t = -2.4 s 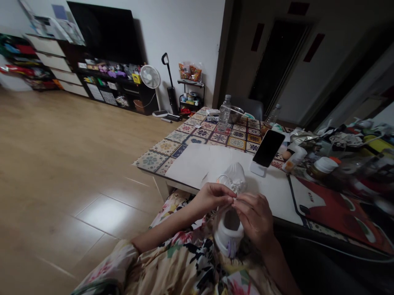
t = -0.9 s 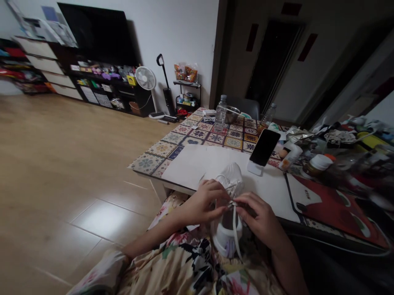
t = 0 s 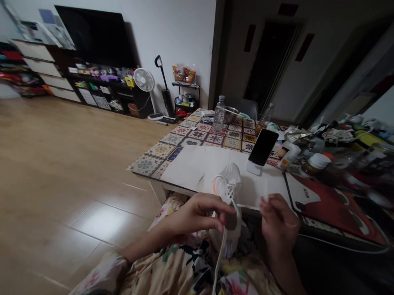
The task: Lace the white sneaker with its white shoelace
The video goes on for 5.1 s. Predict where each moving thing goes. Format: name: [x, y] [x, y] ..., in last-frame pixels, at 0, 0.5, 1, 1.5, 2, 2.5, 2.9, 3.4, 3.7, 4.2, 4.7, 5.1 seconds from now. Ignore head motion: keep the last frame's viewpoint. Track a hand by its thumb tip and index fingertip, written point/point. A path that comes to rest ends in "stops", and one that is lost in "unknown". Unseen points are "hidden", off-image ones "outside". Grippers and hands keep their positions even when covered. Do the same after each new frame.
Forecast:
left hand: [226, 232]/[232, 220] [235, 220]/[231, 220] [234, 215]/[230, 217] [215, 184]/[211, 189] [213, 192]/[213, 198] [214, 199]/[211, 203] [215, 212]/[211, 215] [232, 205]/[231, 203] [235, 203]/[229, 203] [235, 205]/[230, 205] [234, 202]/[230, 203] [234, 201]/[230, 202]
right hand: [264, 206]/[262, 208] [239, 215]/[234, 222] [234, 216]/[230, 215] [262, 207]/[258, 211] [258, 205]/[258, 217] [245, 209]/[245, 211] [252, 216]/[250, 218] [234, 202]/[231, 203] [232, 206]/[232, 204] [240, 199]/[242, 197] [235, 204]/[230, 205] [233, 205]/[229, 201]

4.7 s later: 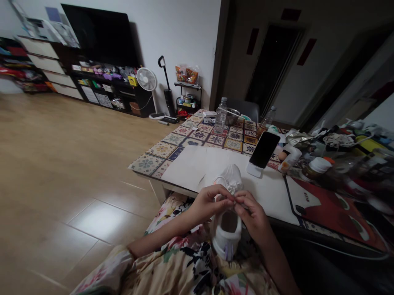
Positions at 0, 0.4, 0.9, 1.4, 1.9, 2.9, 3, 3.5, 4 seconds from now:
white shoelace: [234, 197] [233, 198] [230, 199] [231, 204] [235, 206] [233, 203] [234, 204] [239, 206] [235, 213]
left hand: [235, 203]/[231, 204] [236, 203]/[231, 203] [229, 188]/[224, 185] [230, 217]/[227, 206] [230, 213]/[229, 211] [198, 220]/[194, 226] [218, 230]/[220, 228] [234, 228]/[240, 213] [235, 224]/[232, 223]
right hand: [235, 206]/[231, 206] [234, 207]/[230, 203] [228, 223]/[230, 228] [235, 209]/[235, 212] [249, 220]/[240, 222] [294, 211]/[283, 215] [272, 210]/[266, 211] [252, 212]/[250, 221] [237, 220]/[233, 227]

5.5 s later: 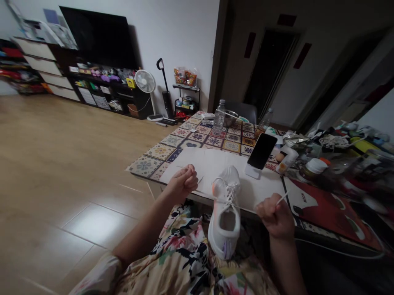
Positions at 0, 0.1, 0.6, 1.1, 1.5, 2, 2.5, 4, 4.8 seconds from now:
white shoelace: [230, 201] [230, 202] [229, 203] [230, 203] [230, 202] [233, 203] [231, 201] [231, 214] [231, 206]
left hand: [196, 170]/[194, 175] [199, 174]/[199, 180] [212, 201]/[208, 205] [222, 205]/[220, 207] [232, 209]/[230, 202] [234, 208]/[227, 207] [233, 204]/[230, 204] [224, 213]/[229, 210] [232, 207]/[227, 210]
right hand: [276, 204]/[270, 216] [267, 211]/[263, 222] [241, 209]/[241, 212] [244, 207]/[240, 211] [232, 207]/[231, 207] [237, 202]/[237, 201] [232, 207]/[231, 206] [248, 245]/[240, 246] [236, 211]/[236, 214]

